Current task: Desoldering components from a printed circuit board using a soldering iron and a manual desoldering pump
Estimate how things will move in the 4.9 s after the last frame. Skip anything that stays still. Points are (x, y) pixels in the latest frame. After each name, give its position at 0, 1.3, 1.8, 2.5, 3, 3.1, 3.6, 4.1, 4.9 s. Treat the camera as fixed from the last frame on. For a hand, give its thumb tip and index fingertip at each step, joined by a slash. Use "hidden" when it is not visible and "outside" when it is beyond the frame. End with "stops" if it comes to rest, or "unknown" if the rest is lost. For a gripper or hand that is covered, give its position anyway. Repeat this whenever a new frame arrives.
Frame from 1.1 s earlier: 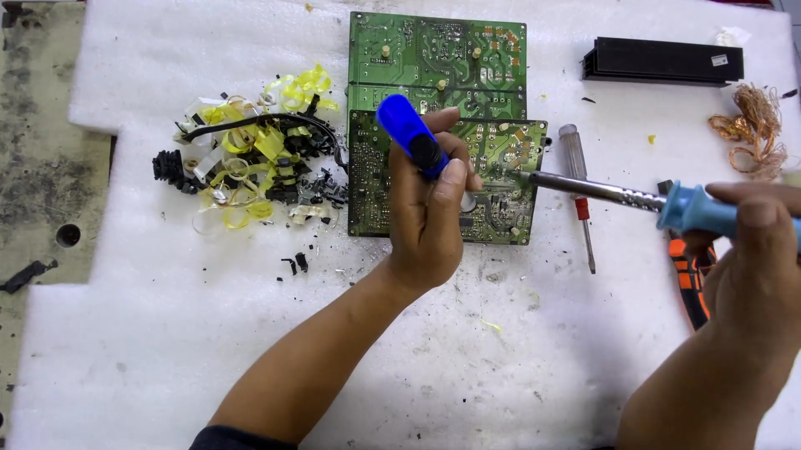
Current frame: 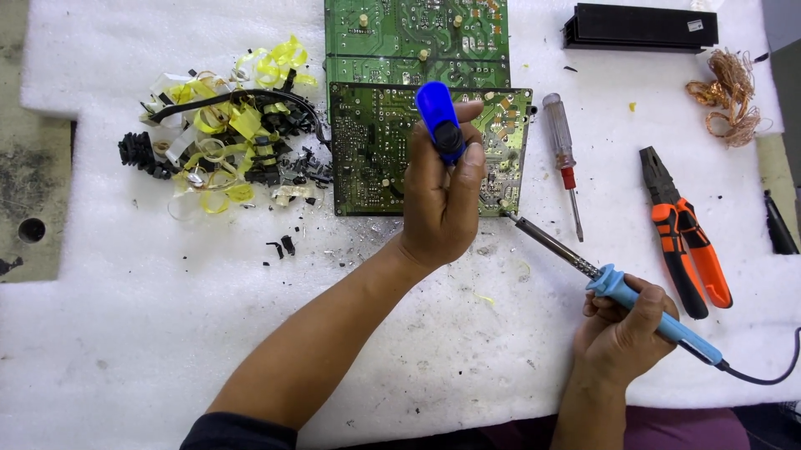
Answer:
blue and silver desoldering pump: (451, 141) (456, 149) (455, 149) (455, 149) (455, 150) (454, 150) (458, 150) (475, 164) (434, 153)
left hand: (473, 152)/(476, 113) (478, 159)/(485, 121) (479, 159)/(484, 119) (479, 159)/(484, 121) (479, 160)/(484, 121) (479, 160)/(484, 121) (487, 166)/(483, 119) (502, 179)/(502, 134) (419, 129)/(456, 182)
right hand: (652, 285)/(625, 283) (643, 282)/(616, 275) (643, 282)/(618, 277) (638, 281)/(617, 277) (624, 284)/(611, 284) (624, 284)/(612, 284) (623, 280)/(612, 280) (627, 285)/(612, 282) (629, 287)/(613, 281)

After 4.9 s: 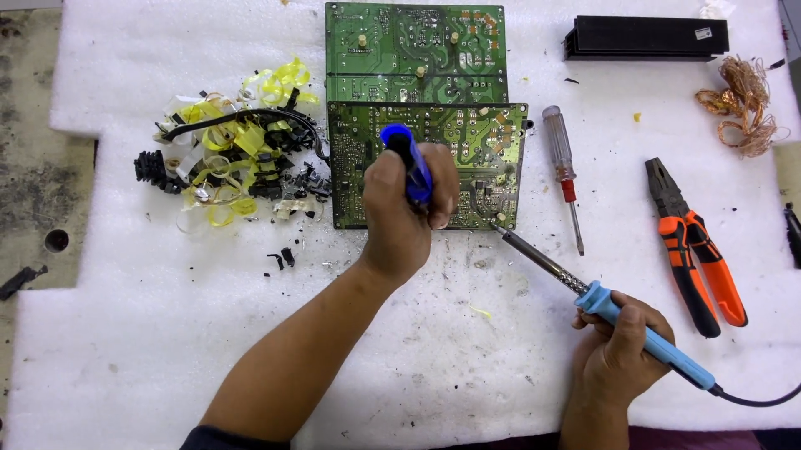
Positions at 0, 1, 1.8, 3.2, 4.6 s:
blue and silver desoldering pump: (414, 175) (423, 157) (437, 164) (468, 178) (415, 148)
soldering iron with light blue handle: (596, 299) (591, 298) (590, 294) (620, 301) (585, 294)
left hand: (398, 152)/(438, 202) (441, 164)/(448, 136) (461, 174)/(457, 139) (492, 192)/(491, 154) (430, 155)/(432, 120)
right hand: (631, 305)/(616, 298) (626, 303)/(612, 294) (618, 292)/(605, 290) (658, 305)/(638, 309) (615, 304)/(606, 292)

